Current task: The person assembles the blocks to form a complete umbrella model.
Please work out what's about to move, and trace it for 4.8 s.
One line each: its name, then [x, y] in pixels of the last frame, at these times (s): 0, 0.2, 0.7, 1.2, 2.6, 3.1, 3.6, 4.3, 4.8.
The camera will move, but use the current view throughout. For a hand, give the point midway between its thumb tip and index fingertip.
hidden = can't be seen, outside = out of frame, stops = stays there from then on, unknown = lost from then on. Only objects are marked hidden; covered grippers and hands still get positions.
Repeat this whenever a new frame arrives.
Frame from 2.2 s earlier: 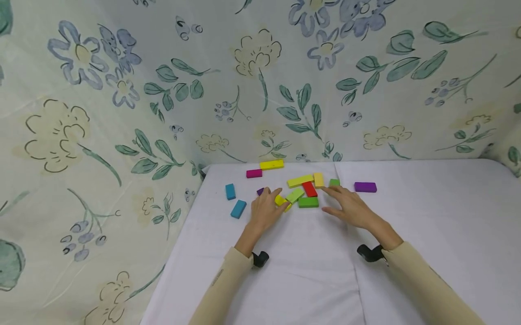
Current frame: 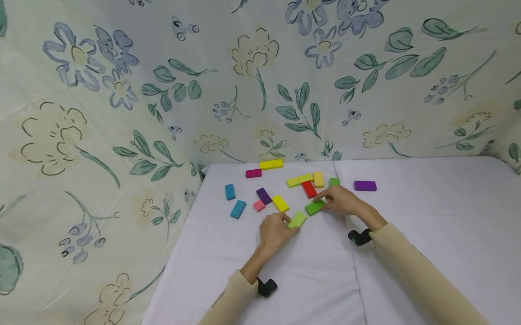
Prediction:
light green block: [298, 219] [299, 224] [301, 231] [304, 235] [306, 245] [306, 245] [309, 243] stops
green block: [315, 208] [314, 209] [313, 210] [318, 209] [322, 217] [316, 223] [309, 221] stops
left hand: [299, 225] [301, 230] [305, 239] [308, 232] [309, 248] [308, 246] [310, 243] stops
right hand: [322, 206] [321, 208] [319, 212] [325, 215] [323, 212] [323, 218] [314, 217] stops

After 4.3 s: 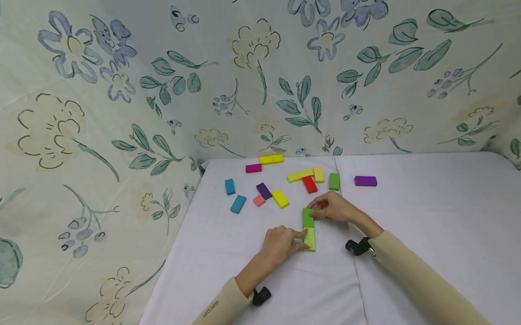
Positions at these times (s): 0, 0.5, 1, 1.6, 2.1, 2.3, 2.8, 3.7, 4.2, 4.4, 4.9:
red block: [309, 184] [309, 184] [309, 184] [308, 183] [307, 186] [307, 188] [307, 188] [307, 197] [308, 200] [308, 202] [309, 205]
right hand: [314, 213] [314, 211] [313, 205] [314, 183] [311, 183] [309, 186] [310, 187] [308, 196] [310, 200] [310, 201] [311, 205]

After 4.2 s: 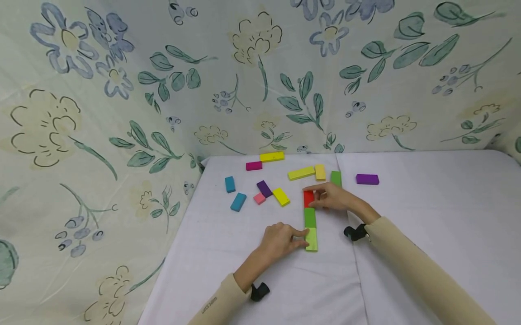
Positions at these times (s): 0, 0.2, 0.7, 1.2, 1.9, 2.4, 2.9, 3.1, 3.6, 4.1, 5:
light green block: [312, 239] [312, 241] [314, 246] [315, 250] stops
green block: [310, 218] [310, 219] [311, 223] [312, 227] stops
red block: [309, 199] [309, 200] [310, 203] [309, 207] stops
left hand: [313, 239] [314, 240] [315, 246] [317, 250] [318, 251] [317, 251] [318, 252] [319, 252] [320, 252] [323, 255] [321, 251]
right hand: [311, 199] [312, 200] [312, 204] [311, 208] stops

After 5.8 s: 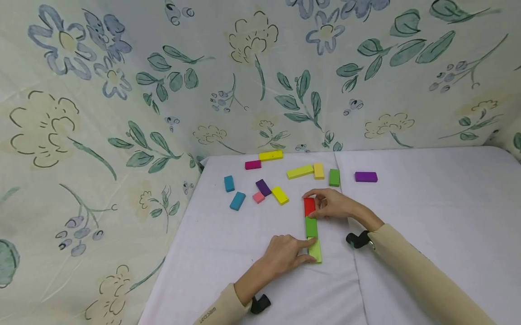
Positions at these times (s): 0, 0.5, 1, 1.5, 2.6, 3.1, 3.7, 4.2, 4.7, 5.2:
long bright yellow block: [271, 155] [271, 155] [271, 155] [271, 155] [272, 155] [273, 159] [285, 171] [290, 184] [291, 190] [292, 190]
long pale yellow block: [300, 171] [300, 171] [300, 171] [300, 171] [299, 172] [301, 178] [310, 186] [322, 188] [324, 192] [325, 192]
left hand: [321, 252] [321, 252] [303, 221] [293, 182] [271, 157] [272, 160] [283, 172] [288, 185] [289, 191] [290, 190]
right hand: [311, 208] [311, 208] [313, 190] [319, 179] [307, 174] [310, 180] [319, 187] [332, 189] [334, 194] [335, 194]

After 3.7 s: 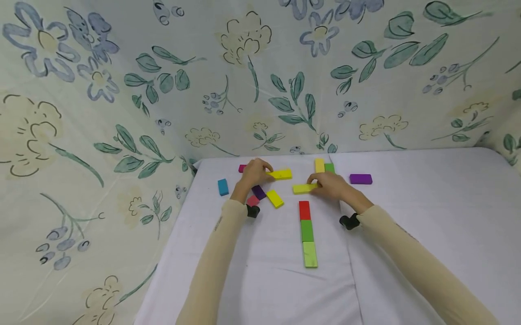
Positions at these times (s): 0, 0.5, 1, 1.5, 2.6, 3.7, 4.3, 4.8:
long bright yellow block: [280, 174] [285, 188] [286, 194] [287, 193] [290, 196] stops
long pale yellow block: [305, 189] [317, 190] [320, 195] stops
left hand: [278, 175] [283, 188] [284, 194] [285, 193] [287, 196] stops
right hand: [314, 189] [327, 192] [329, 197] [330, 196] [325, 198] stops

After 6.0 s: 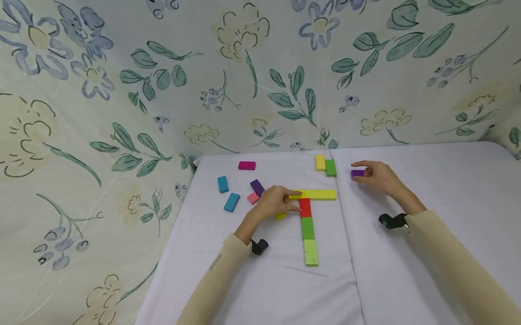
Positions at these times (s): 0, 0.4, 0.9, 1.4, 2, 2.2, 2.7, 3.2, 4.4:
green block: [331, 168] [331, 168] [330, 167] [329, 169] [328, 168] [328, 166] [337, 177] [338, 180] [340, 185]
right hand: [357, 173] [344, 171] [335, 167] [335, 170] [335, 176] [336, 175] [343, 184] stops

